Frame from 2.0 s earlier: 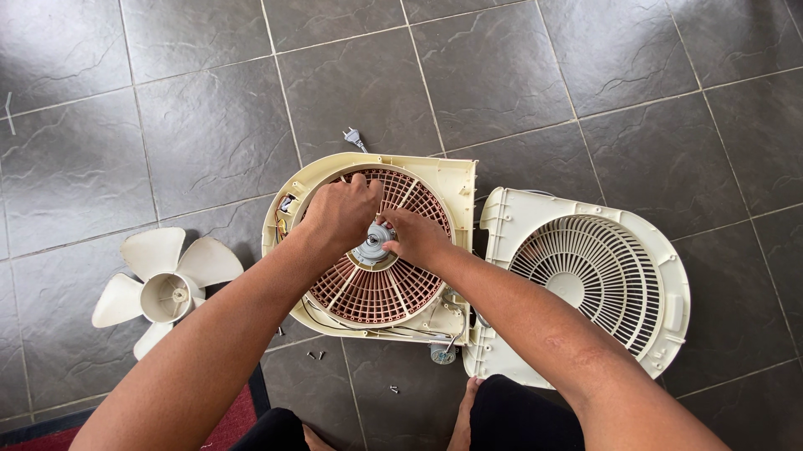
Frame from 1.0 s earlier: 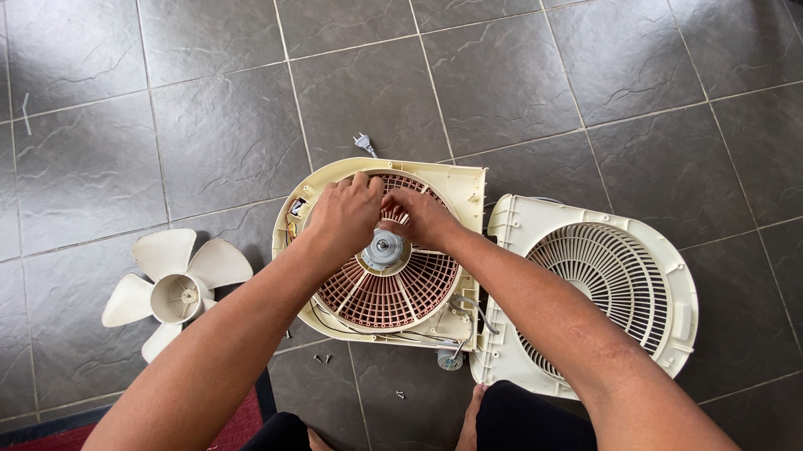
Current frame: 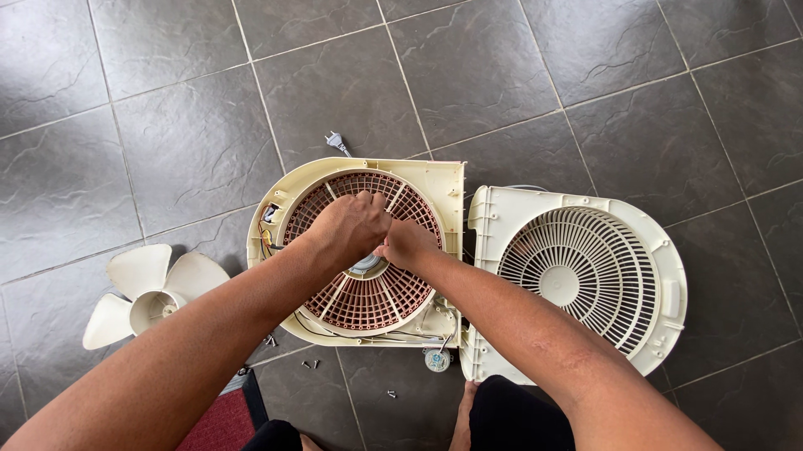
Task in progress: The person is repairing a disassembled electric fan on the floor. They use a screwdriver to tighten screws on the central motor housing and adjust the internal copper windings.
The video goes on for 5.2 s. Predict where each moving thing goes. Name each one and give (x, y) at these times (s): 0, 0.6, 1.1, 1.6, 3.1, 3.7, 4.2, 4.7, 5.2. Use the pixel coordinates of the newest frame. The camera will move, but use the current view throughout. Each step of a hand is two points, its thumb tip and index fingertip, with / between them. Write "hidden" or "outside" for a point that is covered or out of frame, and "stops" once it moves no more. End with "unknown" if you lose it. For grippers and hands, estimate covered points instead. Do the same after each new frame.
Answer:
screwdriver with metal shaft: hidden hidden (283, 249) (287, 248) (352, 201) (347, 224) (348, 205) hidden hidden
left hand: (367, 240)/(362, 223) (356, 235)/(357, 220) (367, 222)/(353, 221) (362, 222)/(349, 225) (373, 210)/(337, 198) (355, 230)/(366, 201) (366, 221)/(335, 205) (358, 226)/(358, 202) (354, 227)/(352, 207)
right hand: (373, 256)/(390, 244) (369, 256)/(390, 249) (370, 253)/(387, 246) (355, 239)/(354, 220) (356, 223)/(359, 208) (352, 229)/(359, 221) (353, 230)/(353, 213) (366, 230)/(366, 210) (373, 269)/(379, 230)

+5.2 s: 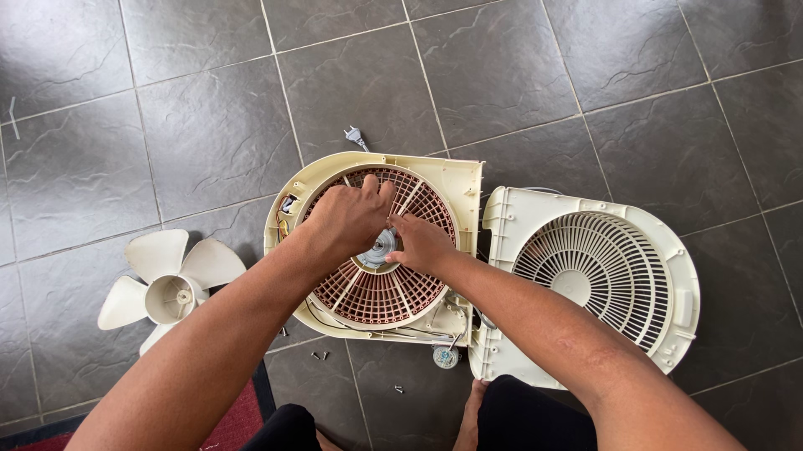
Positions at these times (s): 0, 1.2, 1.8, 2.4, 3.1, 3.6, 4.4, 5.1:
left hand: (369, 219)/(368, 199) (380, 231)/(353, 209) (350, 252)/(361, 225) (361, 240)/(360, 224) (369, 213)/(347, 198) (355, 241)/(365, 221) (379, 215)/(357, 186) (375, 228)/(350, 212)
right hand: (385, 262)/(392, 223) (383, 264)/(390, 232) (376, 259)/(388, 218) (371, 258)/(380, 221) (365, 266)/(382, 221) (365, 265)/(380, 222) (366, 269)/(378, 222) (366, 266)/(374, 230)

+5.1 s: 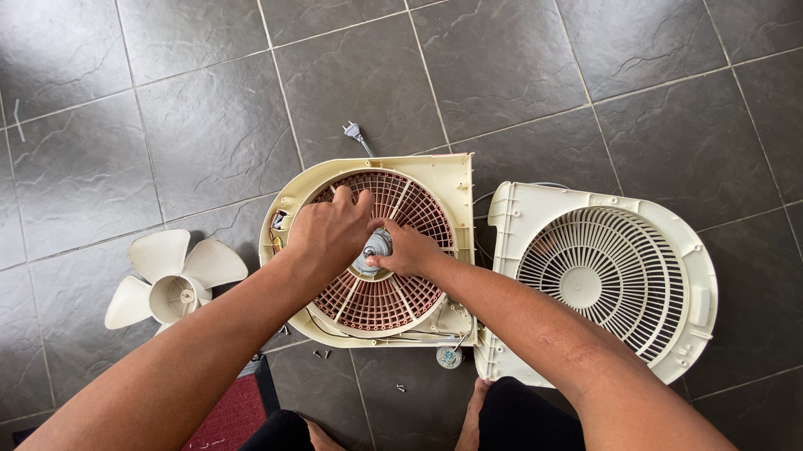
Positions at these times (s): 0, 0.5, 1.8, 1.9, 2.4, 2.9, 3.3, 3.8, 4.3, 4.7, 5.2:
left hand: (373, 231)/(348, 214) (375, 228)/(342, 202) (368, 219)/(342, 195) (349, 227)/(360, 195) (373, 233)/(363, 208) (369, 232)/(347, 217) (359, 245)/(356, 222) (393, 222)/(359, 220) (375, 212)/(344, 201) (377, 249)/(365, 208) (384, 232)/(369, 201)

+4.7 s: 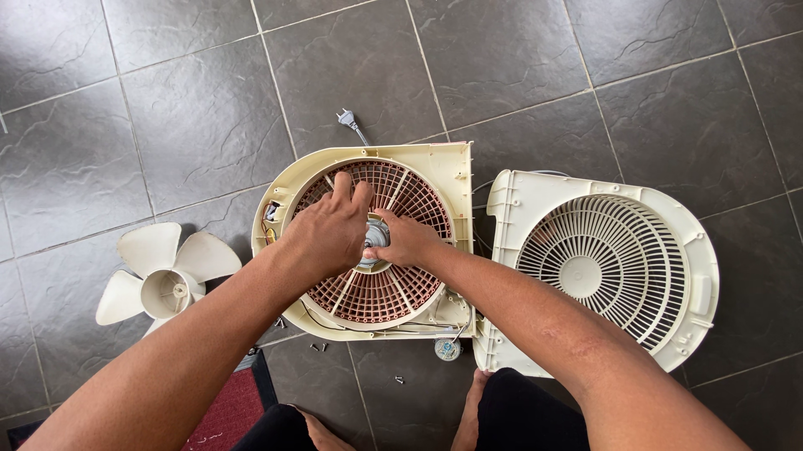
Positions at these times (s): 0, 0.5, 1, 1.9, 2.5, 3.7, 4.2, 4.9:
screwdriver with metal shaft: hidden (372, 205) hidden hidden hidden hidden hidden (291, 250)
left hand: (373, 242)/(360, 200) (379, 225)/(365, 192) (365, 220)/(357, 195) (374, 233)/(371, 188) (375, 213)/(342, 199) (378, 220)/(367, 204) (362, 191)/(327, 197) (288, 208)/(269, 223)
right hand: (364, 258)/(380, 210) (364, 259)/(381, 209) (365, 258)/(381, 211) (366, 259)/(380, 209) (365, 257)/(381, 211) (367, 257)/(381, 213) (378, 257)/(386, 200) (372, 227)/(371, 220)

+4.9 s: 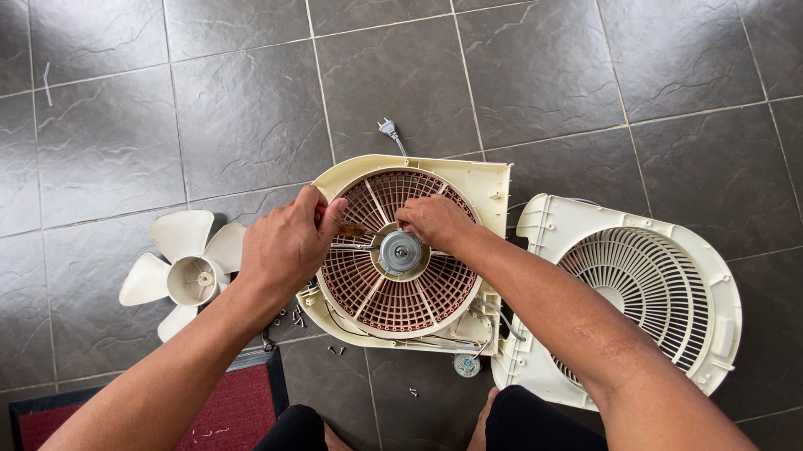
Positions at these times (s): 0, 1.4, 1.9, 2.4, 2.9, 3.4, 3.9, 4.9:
screwdriver with metal shaft: (339, 246) (328, 248) (360, 235) (402, 214) (408, 214) (407, 214) hidden hidden
left hand: (342, 204)/(319, 217) (328, 210)/(311, 223) (369, 211)/(348, 212) (418, 211)/(389, 213) (421, 211)/(392, 214) (421, 212)/(392, 215) (426, 214)/(394, 217) (430, 220)/(399, 215)
right hand: (404, 233)/(403, 225) (411, 239)/(405, 232) (415, 236)/(411, 227) (413, 225)/(403, 221) (411, 225)/(404, 221) (413, 231)/(406, 223) (426, 266)/(404, 219) (405, 267)/(398, 219)

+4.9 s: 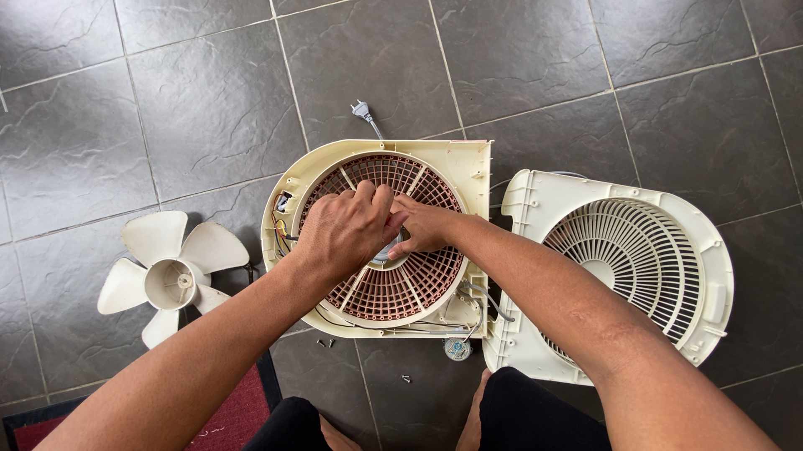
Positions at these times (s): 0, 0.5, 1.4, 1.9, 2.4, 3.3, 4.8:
left hand: (406, 214)/(374, 211) (407, 216)/(376, 208) (403, 221)/(372, 212) (403, 218)/(372, 210) (393, 227)/(361, 209) (394, 217)/(360, 200) (400, 219)/(383, 197)
right hand: (389, 261)/(380, 210) (391, 262)/(386, 236) (391, 262)/(384, 202) (392, 261)/(383, 203) (392, 260)/(383, 210) (392, 261)/(379, 216) (391, 259)/(377, 211)

